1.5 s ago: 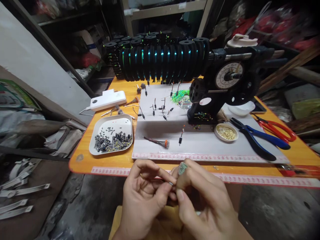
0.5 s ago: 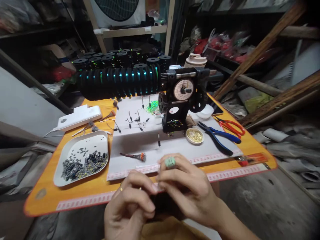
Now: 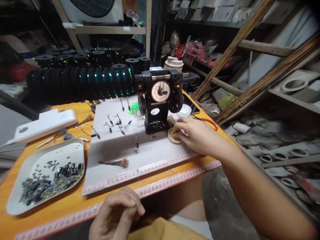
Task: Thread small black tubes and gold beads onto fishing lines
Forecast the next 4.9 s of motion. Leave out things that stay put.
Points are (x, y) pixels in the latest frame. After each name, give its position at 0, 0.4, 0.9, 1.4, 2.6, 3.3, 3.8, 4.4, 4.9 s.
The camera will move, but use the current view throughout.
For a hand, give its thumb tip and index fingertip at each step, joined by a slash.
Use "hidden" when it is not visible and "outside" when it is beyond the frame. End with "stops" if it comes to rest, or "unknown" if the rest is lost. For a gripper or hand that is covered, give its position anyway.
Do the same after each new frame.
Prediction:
fishing line with black tube: (139, 148) (140, 149) (141, 150) (139, 152) (136, 163) (140, 165) (139, 165) (138, 165) (141, 158)
small gold bead: hidden (176, 130) (154, 190) (147, 198) hidden hidden hidden hidden hidden
right hand: (179, 131)/(176, 136) (179, 131)/(179, 136) (157, 189)/(157, 196) (151, 195)/(149, 204) (161, 230)/outside (147, 209)/(160, 205) (152, 201)/(165, 198) (151, 205)/(164, 204) (158, 192)/(153, 189)

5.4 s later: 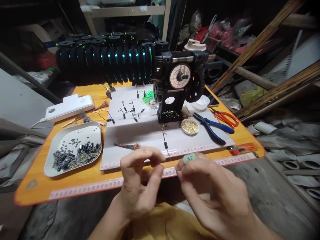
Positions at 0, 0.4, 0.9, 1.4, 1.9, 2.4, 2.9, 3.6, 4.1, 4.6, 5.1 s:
fishing line with black tube: (166, 145) (163, 150) (148, 152) (143, 148) (146, 146) (146, 147) (146, 148) (146, 146) (144, 147) (142, 148) (146, 146)
small gold bead: hidden hidden hidden hidden hidden hidden hidden (150, 157) (151, 159) (155, 160) (157, 161)
left hand: (157, 167)/(153, 155) (174, 166)/(189, 158) (155, 166)/(160, 172) (147, 161)/(152, 168) (156, 158)/(162, 161) (156, 160)/(156, 164) (155, 163)/(154, 170) (149, 160)/(148, 165) (149, 160)/(149, 163) (146, 164)/(149, 166) (149, 165)/(156, 164)
right hand: (186, 176)/(186, 180) (194, 167)/(193, 169) (174, 171)/(167, 174) (176, 163)/(176, 168) (171, 163)/(164, 168) (167, 159)/(160, 154) (161, 174)/(160, 185) (156, 158)/(149, 160) (159, 159)/(150, 158) (165, 158)/(162, 162) (165, 165)/(162, 169)

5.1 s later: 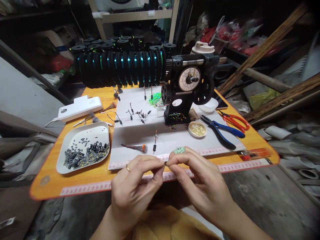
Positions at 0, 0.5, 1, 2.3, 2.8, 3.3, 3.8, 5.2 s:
fishing line with black tube: (154, 148) (152, 151) (152, 149) (163, 149) (157, 145) (157, 137) (161, 137) (168, 136)
left hand: (157, 167)/(164, 166) (156, 169)/(161, 172) (157, 168)/(161, 168) (163, 169)/(164, 170) (162, 168)/(165, 168) (149, 157)/(153, 158) stops
right hand: (173, 167)/(170, 172) (170, 167)/(162, 171) (168, 167)/(162, 170) (173, 168)/(165, 169) (172, 166)/(172, 170) (170, 156)/(167, 161) (171, 156)/(170, 161) (179, 155)/(176, 160)

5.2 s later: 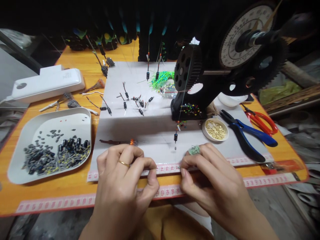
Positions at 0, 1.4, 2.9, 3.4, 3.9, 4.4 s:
fishing line with black tube: (175, 137) (172, 139) (172, 156) (174, 157) (169, 149) (167, 140)
small gold bead: hidden hidden hidden (189, 205) (185, 198) hidden
left hand: (148, 164)/(152, 171) (148, 164)/(153, 170) (176, 202)/(190, 211) (173, 198)/(186, 210) (173, 191)/(177, 190) (149, 172)/(156, 175)
right hand: (188, 165)/(184, 172) (187, 167)/(185, 173) (189, 202)/(195, 215) (193, 202)/(194, 208) (194, 191)/(190, 197) (190, 172)/(185, 181)

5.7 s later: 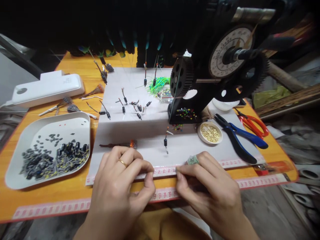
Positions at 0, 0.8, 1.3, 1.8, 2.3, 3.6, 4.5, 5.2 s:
fishing line with black tube: (166, 142) (165, 141) (165, 143) (167, 141) (177, 163) (166, 180) (179, 177) (191, 201)
red-handled scissors: (253, 124) (253, 124) (253, 124) (253, 124) (253, 124) (253, 124) (262, 125) outside
left hand: (144, 169)/(151, 174) (155, 180)/(164, 190) (161, 175)/(175, 183) (161, 175)/(172, 185) (161, 216)/(177, 216) (205, 208)/(203, 207) (198, 188)/(202, 192) (209, 223)/(226, 239)
right hand: (185, 168)/(181, 178) (183, 170)/(180, 178) (184, 170)/(181, 178) (184, 170)/(182, 180) (192, 203)/(190, 221) outside (293, 114)/(263, 115) outside

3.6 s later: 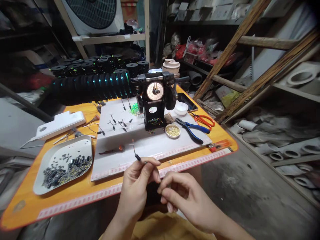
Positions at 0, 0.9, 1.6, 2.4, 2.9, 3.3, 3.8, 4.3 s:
fishing line with black tube: (138, 157) (144, 154) (146, 159) (141, 154) (139, 153) (134, 147) (145, 139) (150, 136)
red-handled scissors: (202, 120) (206, 120) (192, 207) (223, 133) (204, 121) stops
left hand: (154, 162)/(158, 166) (152, 155)/(159, 161) (152, 165)/(162, 171) (147, 160)/(156, 168) (144, 175)/(153, 202) (142, 195)/(155, 219) (134, 104)/(133, 100) (131, 106)/(133, 109)
right hand: (158, 189)/(161, 195) (212, 110)/(204, 114) (177, 232)/(163, 210) (207, 136)/(208, 128) (164, 134)/(159, 130) (127, 150)/(132, 164) (141, 146)/(144, 155) (147, 140)/(147, 149)

